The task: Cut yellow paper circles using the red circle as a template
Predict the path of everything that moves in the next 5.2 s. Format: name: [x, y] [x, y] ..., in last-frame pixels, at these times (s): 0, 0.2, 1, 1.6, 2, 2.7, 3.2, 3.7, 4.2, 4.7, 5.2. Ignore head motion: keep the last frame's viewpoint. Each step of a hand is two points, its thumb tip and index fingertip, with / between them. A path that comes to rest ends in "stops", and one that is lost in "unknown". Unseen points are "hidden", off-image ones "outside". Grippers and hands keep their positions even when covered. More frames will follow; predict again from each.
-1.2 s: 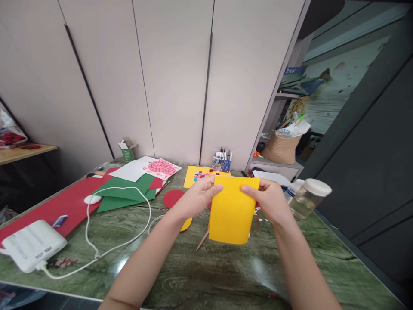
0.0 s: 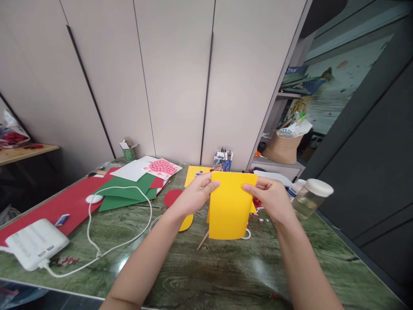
yellow rectangular paper sheet: [232, 205] [232, 206] [230, 204] [236, 213] [236, 216] [229, 210] [229, 208] [227, 204] [228, 203] [229, 201] [229, 197]
left hand: [223, 182]/[231, 178] [223, 182]/[231, 179] [221, 179]/[228, 179] [224, 183]/[228, 185] [227, 185]/[229, 185] [221, 180]/[227, 174] [219, 179]/[231, 175] [215, 177]/[226, 170] [220, 185]/[224, 167] [220, 184]/[225, 166] [220, 181]/[223, 163]
right hand: [243, 186]/[243, 189] [243, 186]/[241, 185] [246, 181]/[246, 188] [255, 178]/[259, 190] [256, 176]/[261, 193] [249, 179]/[255, 191] [249, 178]/[253, 189] [245, 183]/[247, 189] [246, 181]/[246, 187] stops

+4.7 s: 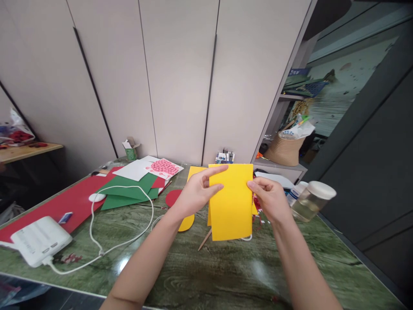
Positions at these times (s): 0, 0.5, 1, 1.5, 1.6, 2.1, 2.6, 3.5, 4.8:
yellow rectangular paper sheet: [231, 202] [231, 198] [233, 194] [232, 192] [232, 192] [232, 190] [233, 187] [231, 181] [231, 175]
left hand: [223, 185]/[227, 167] [223, 182]/[225, 164] [223, 181]/[230, 176] [225, 186]/[228, 169] [224, 187]/[228, 168] [224, 186]/[226, 166] [227, 187]/[229, 166] [228, 191]/[225, 158] [228, 190]/[233, 170]

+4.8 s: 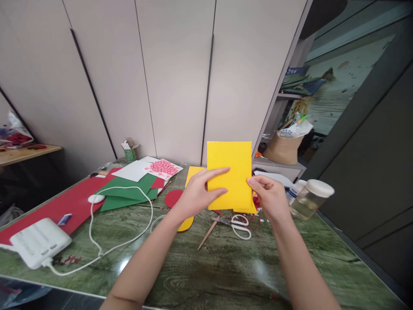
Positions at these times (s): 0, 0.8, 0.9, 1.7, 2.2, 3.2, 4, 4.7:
yellow rectangular paper sheet: [229, 175] [228, 172] [228, 172] [226, 170] [224, 165] [225, 163] [232, 194] [237, 211]
left hand: [225, 189]/[230, 169] [224, 189]/[225, 163] [223, 189]/[225, 163] [222, 187]/[225, 166] [221, 185]/[224, 165] [223, 183]/[222, 163] [216, 175]/[217, 181] [226, 193]/[208, 195]
right hand: [248, 181]/[245, 184] [247, 181]/[244, 189] [246, 182]/[244, 190] [244, 184]/[241, 191] [244, 182]/[238, 183] [250, 184]/[251, 199] [254, 179]/[255, 184] [263, 179]/[270, 197]

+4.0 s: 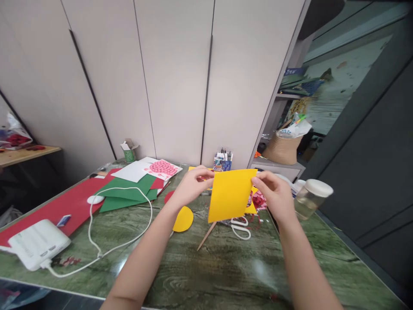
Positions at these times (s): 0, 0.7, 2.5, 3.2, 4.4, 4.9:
yellow rectangular paper sheet: [231, 195] [236, 212] [176, 150] [187, 155] [214, 173] [222, 180]
red paper circle: [172, 200] [172, 200] [172, 200] hidden [264, 173] [234, 180]
left hand: [215, 175]/[216, 181] [225, 193]/[207, 195] [172, 152]/[167, 140] [179, 155]/[176, 140] [211, 173]/[215, 162] [217, 182]/[222, 170]
right hand: [253, 179]/[253, 184] [261, 179]/[269, 196] unknown

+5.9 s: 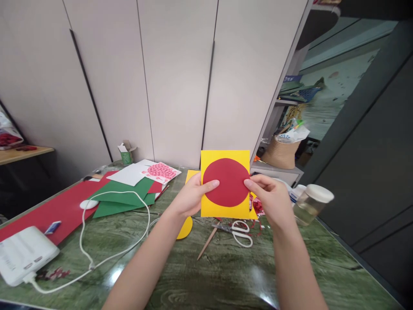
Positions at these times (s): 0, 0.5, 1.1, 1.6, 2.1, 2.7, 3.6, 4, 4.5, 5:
right hand: [245, 181]/[243, 181] [245, 180]/[244, 185] [243, 182]/[239, 182] [243, 183]/[240, 183] [243, 182]/[240, 182] [238, 183]/[232, 180] [240, 183]/[232, 181] [241, 183]/[235, 182] [241, 182]/[238, 186] [241, 182]/[238, 186]

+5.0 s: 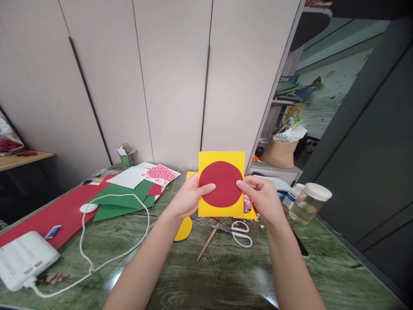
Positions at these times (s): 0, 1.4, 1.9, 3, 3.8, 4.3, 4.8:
yellow rectangular paper sheet: [221, 184] [206, 224] [212, 233] [214, 235] [201, 215] stops
red paper circle: [221, 184] [205, 223] [212, 232] [214, 235] [201, 216] stops
white-handled scissors: [233, 232] [238, 230] [236, 226] [238, 229] [233, 244] stops
left hand: [218, 185]/[222, 171] [203, 223]/[204, 217] [210, 229]/[211, 221] [210, 233]/[214, 222] [198, 216]/[198, 205] stops
right hand: [237, 182]/[235, 186] [247, 235]/[244, 231] [227, 233]/[229, 233] [223, 236]/[227, 239] [225, 240]/[235, 253] stops

